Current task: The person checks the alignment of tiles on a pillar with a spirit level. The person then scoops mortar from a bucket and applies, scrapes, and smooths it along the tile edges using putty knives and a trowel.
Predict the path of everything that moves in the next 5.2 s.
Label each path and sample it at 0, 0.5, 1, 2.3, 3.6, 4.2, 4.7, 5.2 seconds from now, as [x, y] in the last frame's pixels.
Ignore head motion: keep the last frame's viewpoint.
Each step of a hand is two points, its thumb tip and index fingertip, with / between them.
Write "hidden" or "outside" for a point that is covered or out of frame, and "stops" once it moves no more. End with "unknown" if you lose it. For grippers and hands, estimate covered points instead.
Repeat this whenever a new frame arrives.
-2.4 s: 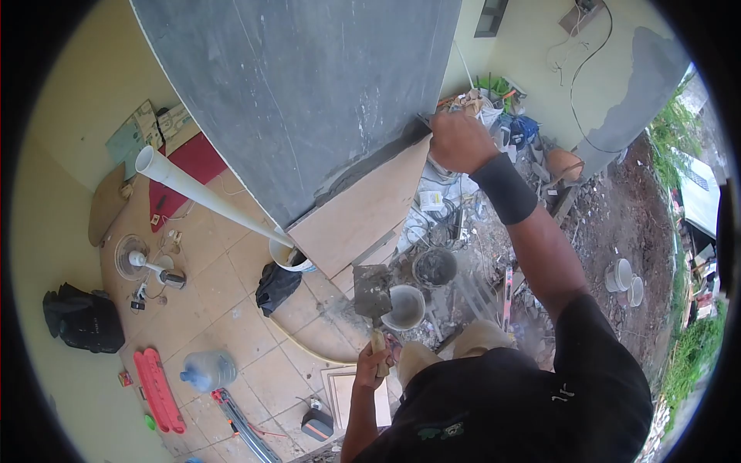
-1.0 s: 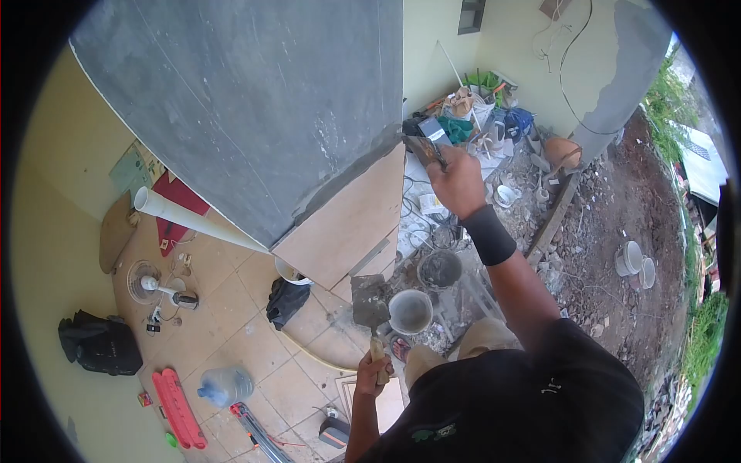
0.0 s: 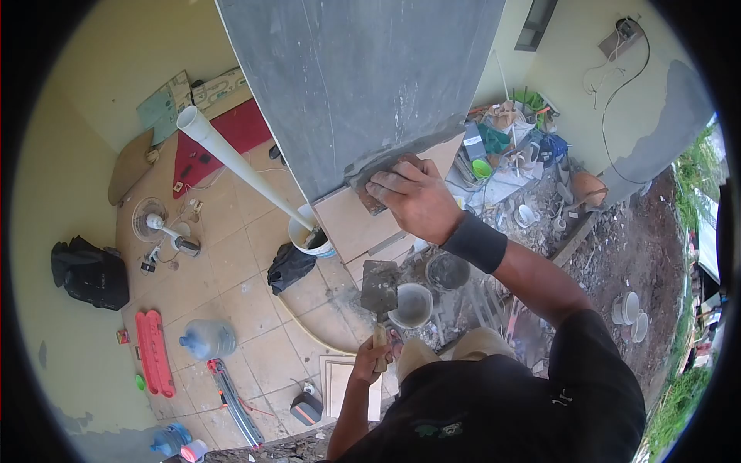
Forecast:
square trowel with wooden handle: [379, 299] [381, 298] [385, 298] [387, 293] stops
wide metal putty knife: [380, 188] [381, 182] [443, 148] [374, 163] [426, 152] [431, 153] [410, 163] [406, 178]
right hand: [396, 203]/[374, 187] [394, 209]/[370, 184] [448, 173]/[430, 155] [354, 195]/[357, 191] [445, 168]/[431, 150] [448, 169]/[433, 151] [429, 183]/[412, 161] [419, 203]/[409, 178]

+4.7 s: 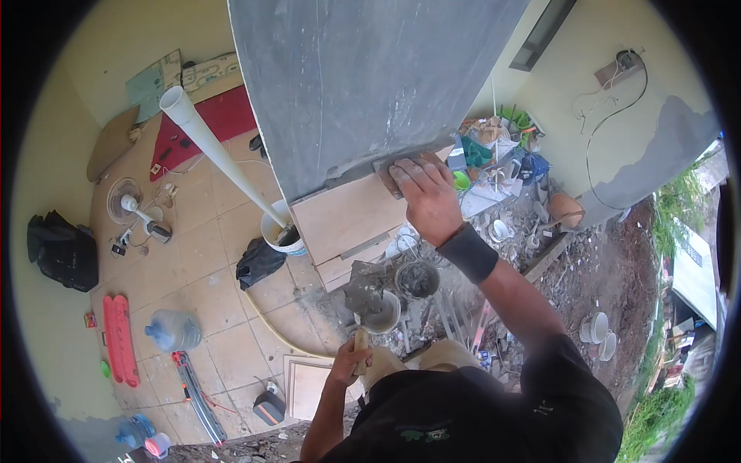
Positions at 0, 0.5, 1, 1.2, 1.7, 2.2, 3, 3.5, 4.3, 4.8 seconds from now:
square trowel with wooden handle: [362, 301] [361, 300] [358, 298] [358, 296] [360, 298] [365, 296] [369, 293] [374, 295] stops
wide metal putty knife: [396, 171] [391, 187] [389, 182] [383, 175] [383, 173] [403, 180] [442, 160] [440, 158] [424, 169] [447, 234]
right hand: [414, 193]/[399, 169] [402, 213]/[395, 186] [415, 200]/[404, 186] [407, 193]/[393, 174] [396, 200]/[386, 172] [421, 199]/[408, 176] [450, 183]/[443, 161] [452, 177]/[442, 156] [422, 192]/[429, 165] [454, 238]/[449, 237]

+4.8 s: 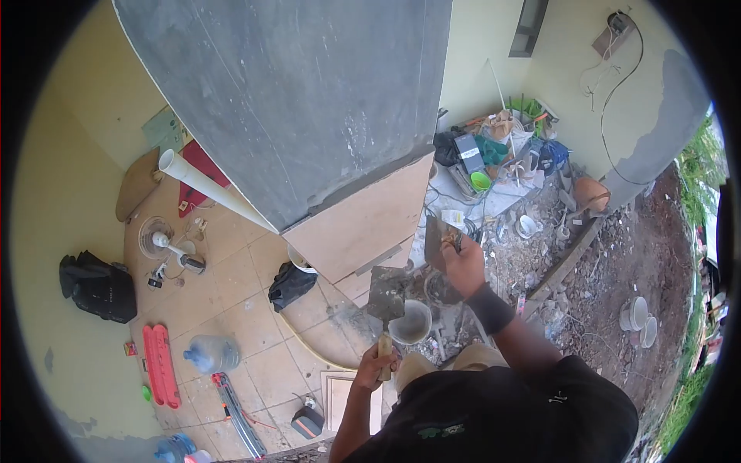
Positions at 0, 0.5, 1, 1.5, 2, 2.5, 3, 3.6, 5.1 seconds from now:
square trowel with wooden handle: [387, 304] [455, 291] [460, 291] [434, 281] [409, 308] [383, 326] [387, 329] [389, 325] [383, 335]
wide metal putty knife: [441, 242] [515, 260] [519, 257] [481, 260] [458, 241] [418, 225] [419, 227] [422, 215] [434, 213]
left hand: [394, 357]/[395, 346] [467, 344]/[463, 337] [484, 335]/[476, 334] [458, 317]/[450, 315] [428, 345]/[417, 340] [413, 358]/[409, 360] [413, 360]/[409, 361] [416, 357]/[411, 361] [415, 366]/[410, 367]
right hand: [448, 245]/[444, 245] [524, 255]/[520, 249] [522, 256]/[518, 252] [488, 259]/[483, 258] [465, 244]/[458, 243] [420, 241]/[424, 225] [424, 243]/[425, 227] [432, 218]/[431, 221] [440, 216]/[437, 217]

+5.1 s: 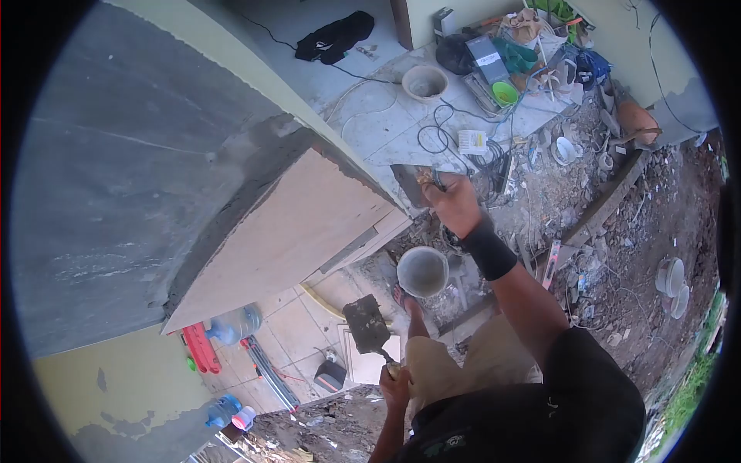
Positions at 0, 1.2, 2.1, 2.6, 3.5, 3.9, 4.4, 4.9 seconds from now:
square trowel with wooden handle: [370, 331] [358, 330] [359, 329] [356, 330] [362, 324] [388, 299] [424, 276] [427, 298]
wide metal putty knife: [417, 184] [407, 175] [388, 163] [393, 206] [391, 173] [468, 231] [496, 269] [502, 272]
left hand: [405, 370]/[400, 371] [392, 372]/[386, 372] [393, 371]/[387, 371] [389, 373]/[382, 371] [395, 369]/[388, 369] [411, 345]/[406, 345] [429, 316]/[417, 310] [434, 334]/[422, 331]
right hand: [427, 191]/[423, 190] [425, 192]/[417, 180] [408, 170]/[408, 170] [402, 231]/[402, 211] [403, 179]/[405, 184] [478, 229]/[475, 235] [504, 267]/[498, 270] [510, 266]/[504, 269]

